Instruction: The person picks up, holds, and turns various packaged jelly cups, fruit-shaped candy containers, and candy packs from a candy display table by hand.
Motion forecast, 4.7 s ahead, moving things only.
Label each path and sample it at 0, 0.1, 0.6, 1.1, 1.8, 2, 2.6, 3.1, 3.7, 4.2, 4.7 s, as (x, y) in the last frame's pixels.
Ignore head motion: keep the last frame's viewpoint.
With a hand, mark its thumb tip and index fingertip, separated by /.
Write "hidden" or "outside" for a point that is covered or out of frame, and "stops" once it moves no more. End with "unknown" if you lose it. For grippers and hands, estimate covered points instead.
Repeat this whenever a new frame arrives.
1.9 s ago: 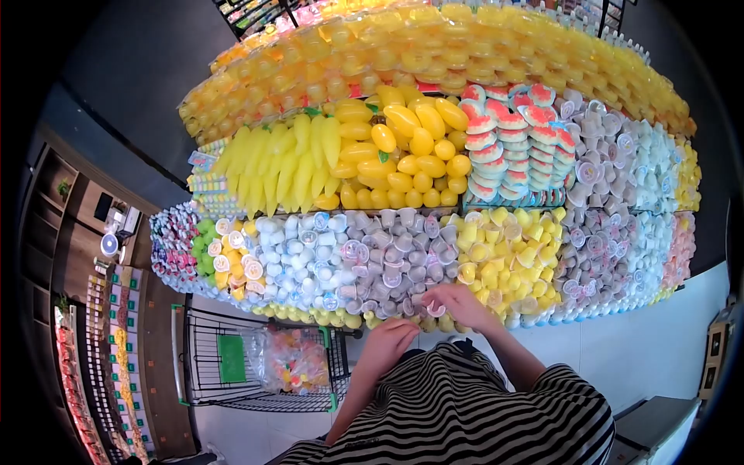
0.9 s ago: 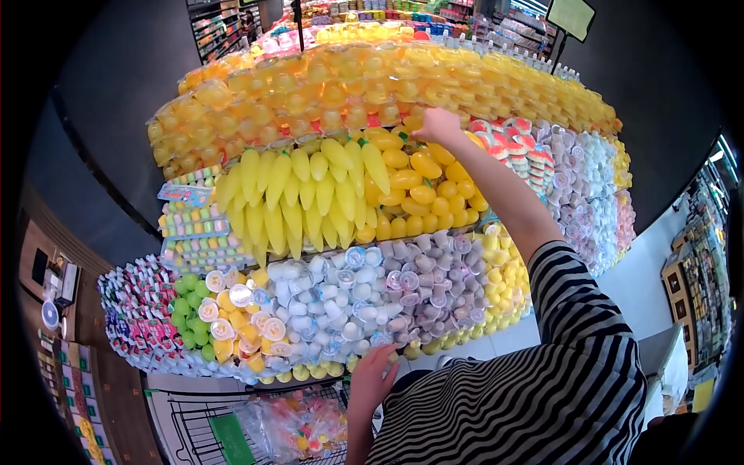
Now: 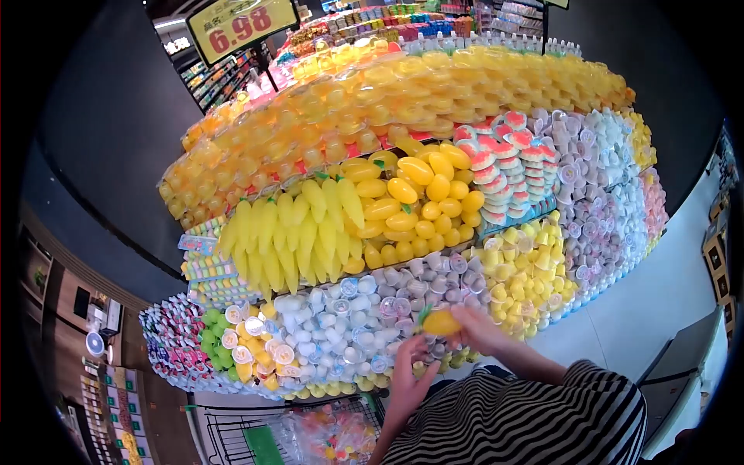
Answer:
orange-yellow mango-shaped jelly: (441, 323) (453, 344) (507, 324) (520, 333) (531, 339) (529, 341) (525, 336) (480, 337) (373, 138) (386, 158) (389, 163)
left hand: (436, 363)/(425, 339) (448, 354)/(436, 332) (498, 326)/(489, 312) (526, 342)/(507, 323) (542, 345)/(524, 328) (542, 346)/(521, 333) (522, 352)/(510, 336) (468, 361)/(467, 354) (391, 377)/(395, 371) (372, 377)/(375, 372) (387, 368)/(392, 373)
right hand: (452, 306)/(436, 318) (463, 323)/(445, 342) (517, 333)/(503, 323) (535, 343)/(519, 324) (543, 336)/(522, 339) (541, 341)/(521, 333) (535, 344)/(520, 322) (489, 327)/(477, 326) (368, 151)/(365, 130) (386, 172)/(375, 161) (465, 307)/(459, 318)

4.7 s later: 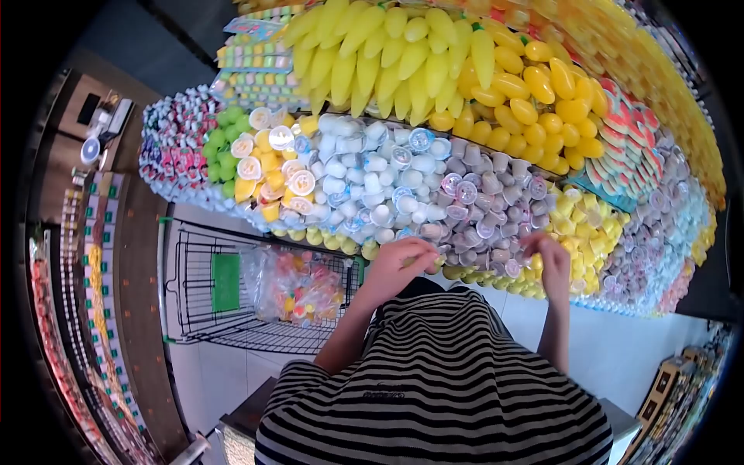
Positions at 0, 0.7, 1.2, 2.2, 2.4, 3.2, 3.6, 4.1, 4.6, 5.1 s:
yellow banana-shaped jelly with leaf tag: (300, 26) (300, 26) (300, 26) (312, 22) (321, 17) (437, 54) (548, 192) (607, 304) (628, 338) (626, 331)
left hand: (432, 255)/(430, 263) (492, 227)/(493, 216) (308, 30)/(305, 18) (339, 8)/(318, 0) (343, 6)/outside (444, 38)/(441, 20) (563, 209)/(541, 148) (605, 316)/(617, 285) (620, 342)/(638, 330) (615, 336)/(637, 320)
right hand: (542, 240)/(525, 245) (548, 288)/(544, 282) (544, 283)/(547, 270) (519, 276)/(520, 263) (531, 279)/(530, 272) (533, 277)/(532, 269) (540, 286)/(537, 279) (601, 326)/(613, 309) (618, 354)/(645, 327) (621, 346)/(639, 323)

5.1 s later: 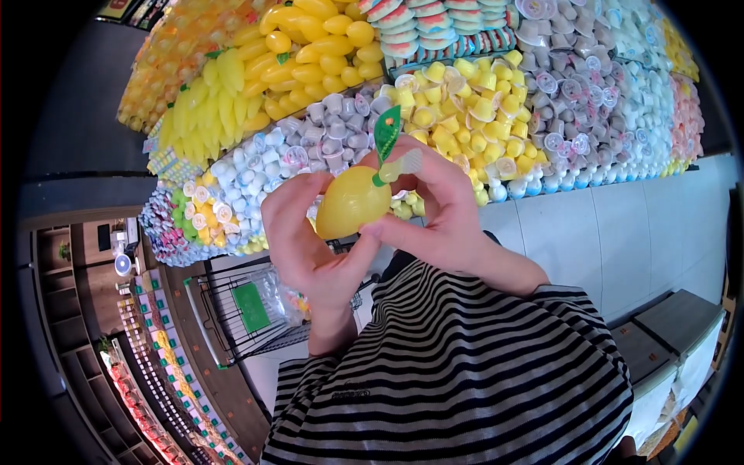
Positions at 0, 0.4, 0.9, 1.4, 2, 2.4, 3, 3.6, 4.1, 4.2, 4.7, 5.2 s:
yellow banana-shaped jelly with leaf tag: (353, 202) (348, 207) (272, 200) (232, 195) (162, 150) (158, 117) (161, 128) (155, 137) stops
yellow banana-shaped jelly with leaf tag: (193, 93) (193, 93) (193, 93) (193, 93) (193, 93) (193, 93) (193, 93) (192, 89) (194, 89) (191, 90) (175, 117) (212, 149)
left hand: (379, 216)/(315, 181) (354, 228)/(301, 195) (257, 219)/(280, 185) (231, 208)/(238, 192) (167, 158)/(165, 152) (165, 118)/(156, 117) (159, 121)/(160, 120) (202, 98)/(192, 92) (186, 95)/(180, 92) (183, 97)/(176, 95) (161, 144)/(161, 136) (198, 177)/(203, 157)
right hand: (363, 229)/(364, 176) (361, 235)/(357, 178) (363, 210)/(357, 198) (374, 187)/(379, 203) (327, 190)/(330, 202) (335, 192)/(338, 200) (349, 199)/(351, 200) (363, 204)/(365, 203) (374, 207)/(374, 205) (369, 207)/(372, 205) (361, 209)/(363, 205) (356, 209)/(357, 205)

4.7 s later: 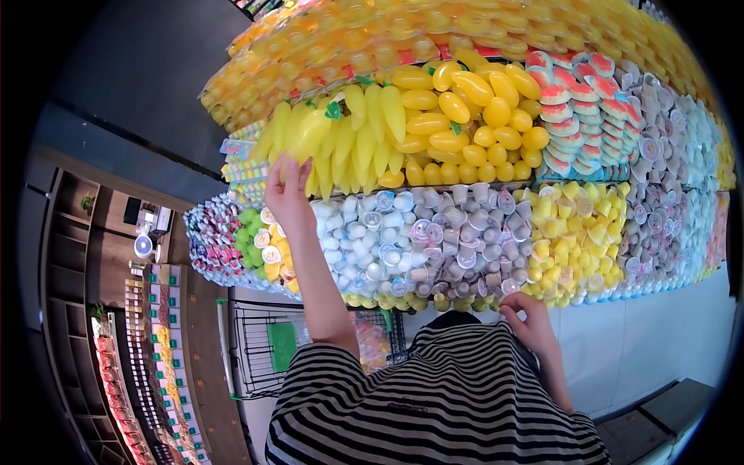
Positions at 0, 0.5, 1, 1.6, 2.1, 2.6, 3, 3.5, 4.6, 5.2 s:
yellow banana-shaped jelly with leaf tag: (308, 135) (363, 200) (366, 210) (373, 215) (385, 217) (398, 329) (393, 408) (290, 182) (334, 116) (337, 119)
left hand: (289, 162)/(287, 152) (346, 230)/(358, 208) (355, 245)/(364, 215) (353, 266)/(351, 228) (361, 259)/(328, 232) (317, 334)/(307, 313) (300, 402)/(294, 405) (286, 217)/(257, 203) (334, 131)/(327, 116) (333, 141)/(324, 136)
right hand: (504, 310)/(505, 305) (500, 309)/(500, 305) (504, 310)/(504, 306) (506, 313)/(507, 308) (501, 317)/(500, 312) (498, 315)/(497, 309) (493, 314)/(494, 308) (488, 315)/(488, 308) (496, 315)/(497, 307) (500, 317)/(501, 310)

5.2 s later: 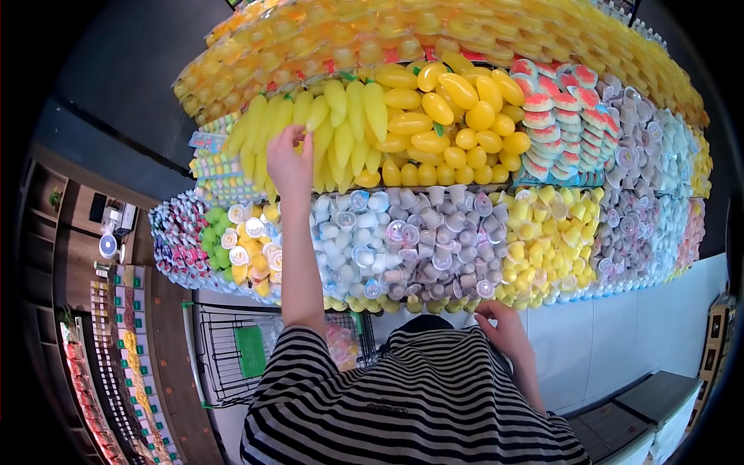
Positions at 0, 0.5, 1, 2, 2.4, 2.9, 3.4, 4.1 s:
left hand: (312, 136)/(303, 131) (316, 179)/(316, 179) (404, 277)/(403, 268) (401, 303)/(398, 300) (339, 282)/(340, 276) (341, 266)/(340, 255) (397, 289)/(401, 279) (444, 282)/(447, 275)
right hand: (479, 318)/(480, 311) (483, 315)/(482, 310) (517, 279)/(509, 291) (490, 293)/(484, 304) (414, 301)/(414, 307) (399, 297)/(400, 279) (428, 308)/(430, 291) (491, 296)/(489, 287)

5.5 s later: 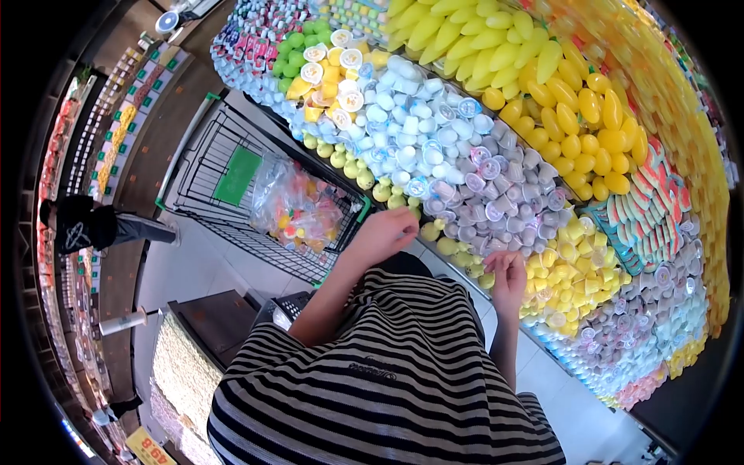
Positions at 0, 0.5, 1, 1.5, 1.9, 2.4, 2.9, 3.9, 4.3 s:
left hand: (414, 235)/(411, 231) (345, 148)/(344, 138) (316, 113)/(304, 102) (315, 109)/(304, 98) (318, 113)/(305, 99) (316, 113)/(304, 97) (350, 135)/(354, 143) (501, 285)/(493, 288) (521, 308)/(517, 307)
right hand: (499, 258)/(498, 266) (446, 239)/(442, 246) (423, 229)/(420, 237) (421, 228)/(418, 235) (420, 231)/(417, 237) (417, 236)/(418, 236) (448, 243)/(446, 241) (565, 316)/(570, 310) (576, 323)/(560, 319)

